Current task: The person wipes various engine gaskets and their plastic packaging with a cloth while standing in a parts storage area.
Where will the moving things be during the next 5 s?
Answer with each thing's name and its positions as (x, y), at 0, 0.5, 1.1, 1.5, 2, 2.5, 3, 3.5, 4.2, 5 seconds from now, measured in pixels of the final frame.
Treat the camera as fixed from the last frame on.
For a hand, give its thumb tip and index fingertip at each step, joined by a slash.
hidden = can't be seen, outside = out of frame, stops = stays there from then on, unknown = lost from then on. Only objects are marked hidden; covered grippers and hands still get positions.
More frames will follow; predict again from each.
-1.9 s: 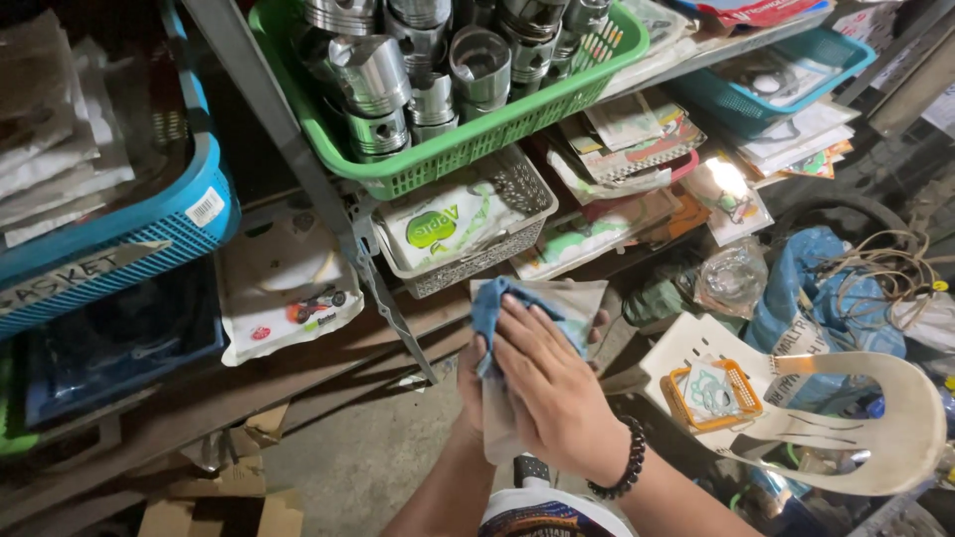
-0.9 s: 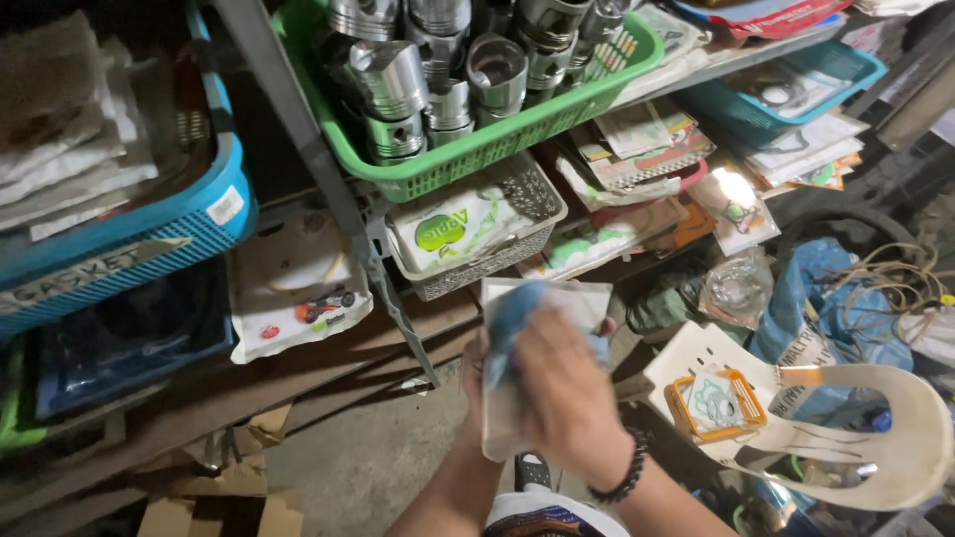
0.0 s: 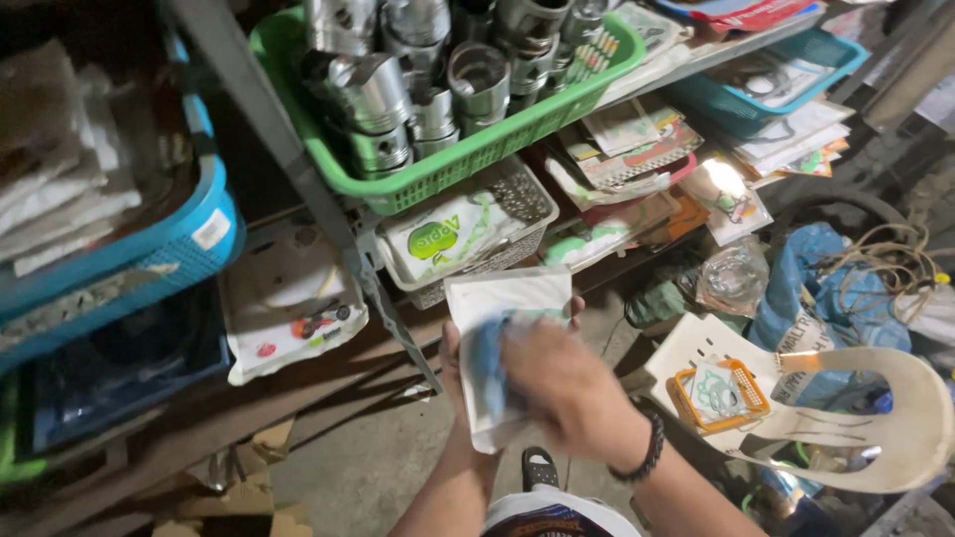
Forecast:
blue cleaning cloth: (488, 362) (490, 340) (514, 314) (480, 330) (518, 333) (470, 426) (504, 392) (484, 389) (499, 360) (500, 315)
green gasket in plastic packet: (510, 355) (534, 348) (528, 360) (529, 371) (504, 356) (502, 360) (517, 387) (529, 371) (526, 375) (520, 370)
left hand: (453, 327)/(509, 296) (455, 328)/(519, 292) (448, 334)/(523, 289) (446, 341)/(528, 289) (440, 338)/(492, 310) (434, 349)/(534, 287) (449, 365)/(544, 311) (446, 358)/(537, 298) (442, 350)/(545, 290) (446, 342)/(527, 271)
right hand: (521, 399)/(502, 380) (515, 391)/(496, 341) (523, 381)/(508, 333) (511, 373)/(485, 335) (524, 391)/(508, 351) (501, 452)/(476, 417) (517, 427)/(500, 408) (509, 433)/(487, 392) (528, 409)/(498, 367) (511, 371)/(493, 316)

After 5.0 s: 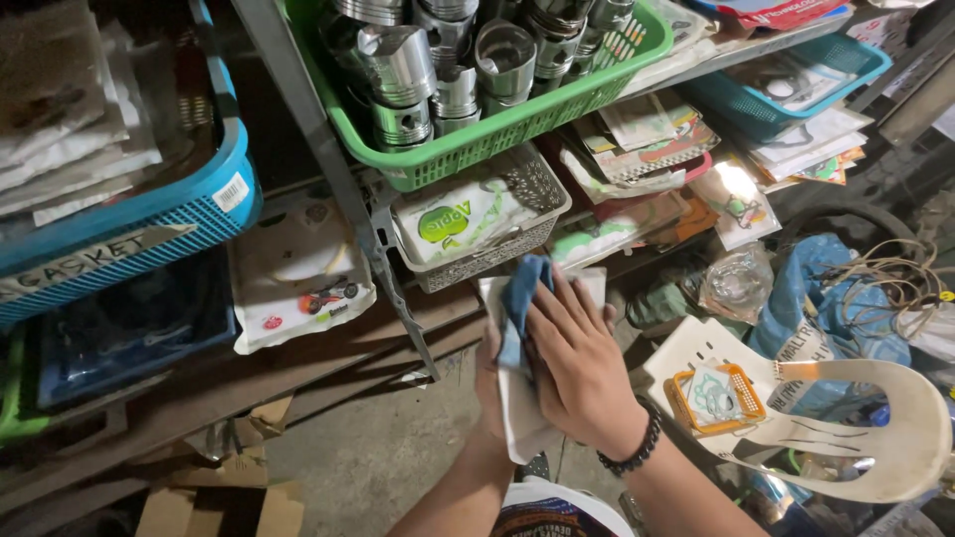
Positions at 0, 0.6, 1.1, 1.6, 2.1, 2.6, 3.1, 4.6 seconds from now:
blue cleaning cloth: (521, 303) (483, 327) (476, 368) (482, 427) (489, 389) (481, 394) (469, 376) (448, 427)
green gasket in plastic packet: (539, 358) (522, 355) (507, 353) (484, 378) (470, 371) (443, 378) (443, 387) (470, 389)
left hand: (467, 324)/(551, 261) (454, 326)/(534, 272) (445, 330)/(522, 282) (433, 378)/(495, 271) (412, 376)/(452, 298) (377, 383)/(429, 286) (384, 394)/(421, 338) (406, 386)/(474, 381)
right hand: (528, 360)/(515, 303) (498, 386)/(472, 327) (499, 415)/(470, 362) (503, 444)/(472, 410) (505, 421)/(487, 398) (510, 434)/(482, 389) (488, 425)/(463, 379) (500, 451)/(458, 429)

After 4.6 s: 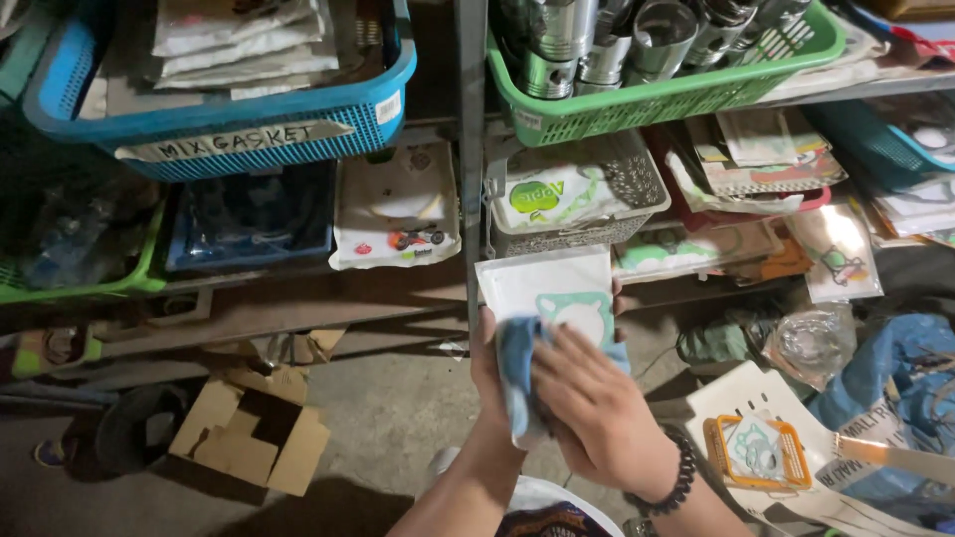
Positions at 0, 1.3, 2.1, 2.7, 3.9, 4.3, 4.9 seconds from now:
blue cleaning cloth: (519, 365) (479, 327) (432, 351) (481, 293) (470, 279) (438, 323) (484, 294)
green gasket in plastic packet: (549, 336) (482, 335) (501, 318) (492, 314) (478, 293) (463, 309) (480, 314)
left hand: (492, 318)/(555, 330) (426, 299)/(511, 279) (450, 296)/(480, 298) (456, 295)/(486, 284) (478, 291)/(459, 261) (412, 310)/(457, 310) (427, 276)/(495, 267)
right hand: (560, 400)/(530, 368) (503, 353)/(497, 359) (470, 386)/(448, 356) (498, 338)/(481, 304) (486, 317)/(470, 307) (479, 358)/(455, 329) (494, 353)/(466, 314)

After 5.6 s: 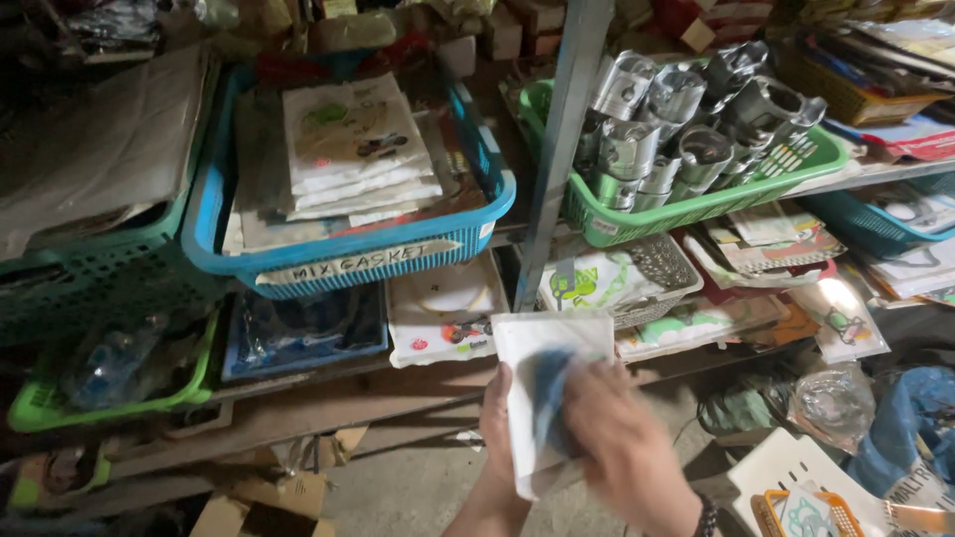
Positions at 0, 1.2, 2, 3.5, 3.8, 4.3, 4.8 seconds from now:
blue cleaning cloth: (551, 391) (578, 389) (603, 443) (567, 393) (554, 415) (507, 433) (524, 460)
green gasket in plastic packet: (552, 400) (554, 393) (554, 373) (530, 407) (530, 401) (519, 400) (501, 366)
left hand: (499, 376)/(530, 373) (502, 372)/(541, 361) (603, 425)/(515, 326) (470, 388)/(557, 338) (459, 367)/(547, 328) (442, 388)/(528, 334) (449, 373)/(514, 333)
right hand: (575, 440)/(556, 426) (594, 429)/(586, 414) (594, 468)/(596, 423) (565, 410)/(560, 395) (551, 447)/(550, 434) (517, 463)/(524, 462) (500, 517)/(507, 441)

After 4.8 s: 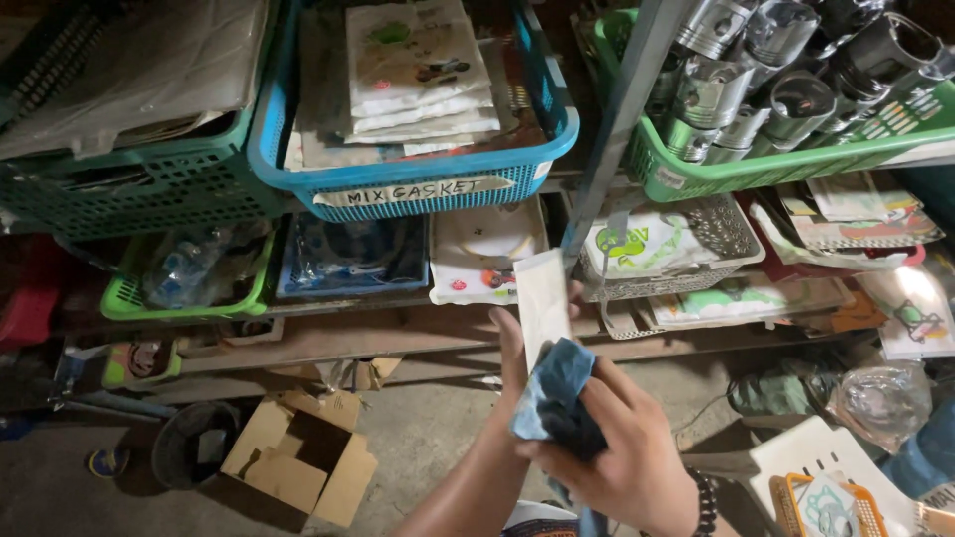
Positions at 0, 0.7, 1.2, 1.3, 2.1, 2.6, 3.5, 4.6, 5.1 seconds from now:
blue cleaning cloth: (560, 403) (625, 460) (602, 462) (592, 456) (547, 354) (574, 314) (431, 127) (452, 128) (542, 161)
green gasket in plastic packet: (543, 313) (568, 328) (540, 334) (535, 336) (439, 331) (437, 287) (267, 43) (334, 52) (361, 58)
left hand: (490, 313)/(560, 282) (532, 357)/(485, 283) (500, 392)/(461, 318) (493, 400)/(456, 326) (385, 391)/(391, 375) (360, 364)/(362, 344) (256, 115)/(264, 51) (309, 109)/(316, 107) (360, 140)/(360, 71)
right hand: (529, 452)/(543, 383) (641, 362)/(633, 334) (617, 369)/(610, 342) (611, 372)/(606, 341) (514, 394)/(543, 324) (594, 297)/(594, 267) (405, 96)/(414, 59) (443, 108)/(451, 83) (577, 138)/(586, 110)

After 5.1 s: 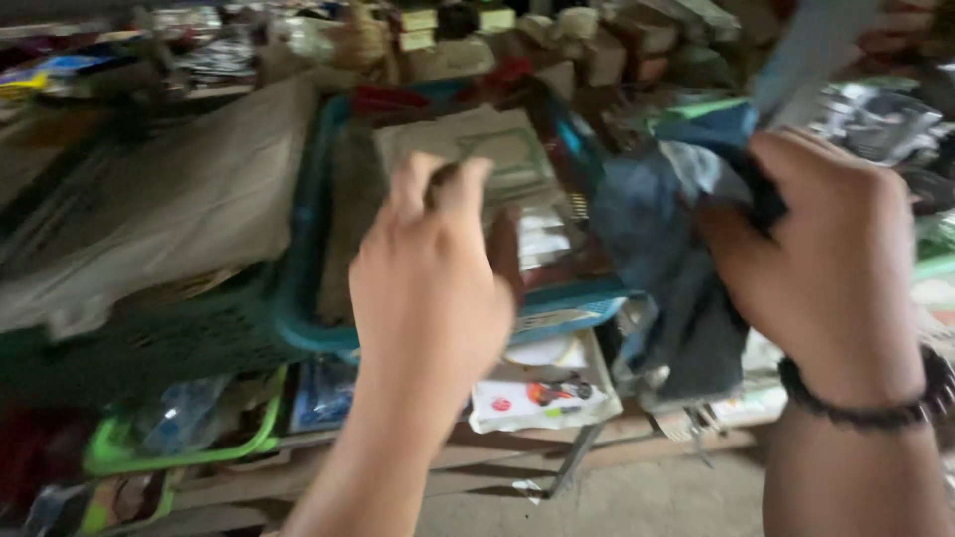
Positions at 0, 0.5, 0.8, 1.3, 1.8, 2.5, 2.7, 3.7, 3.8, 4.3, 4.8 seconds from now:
blue cleaning cloth: (679, 246) outside outside outside outside outside outside outside outside (926, 367) (838, 252)
green gasket in plastic packet: (844, 449) (844, 449) (844, 449) (844, 449) (860, 503) (831, 536) outside (755, 335) (731, 332) (689, 345) (701, 371)
left hand: (471, 249)/(474, 174) outside outside outside (921, 479)/(915, 457) (880, 494)/(871, 494) (894, 484)/(885, 484) (869, 266)/(832, 239) (847, 265)/(810, 247) (799, 279)/(780, 247) (745, 297)/(739, 269)
right hand: (722, 217)/(733, 186) outside outside outside outside outside outside/(954, 533) outside outside (908, 321)/(897, 278) (836, 247)/(858, 184)

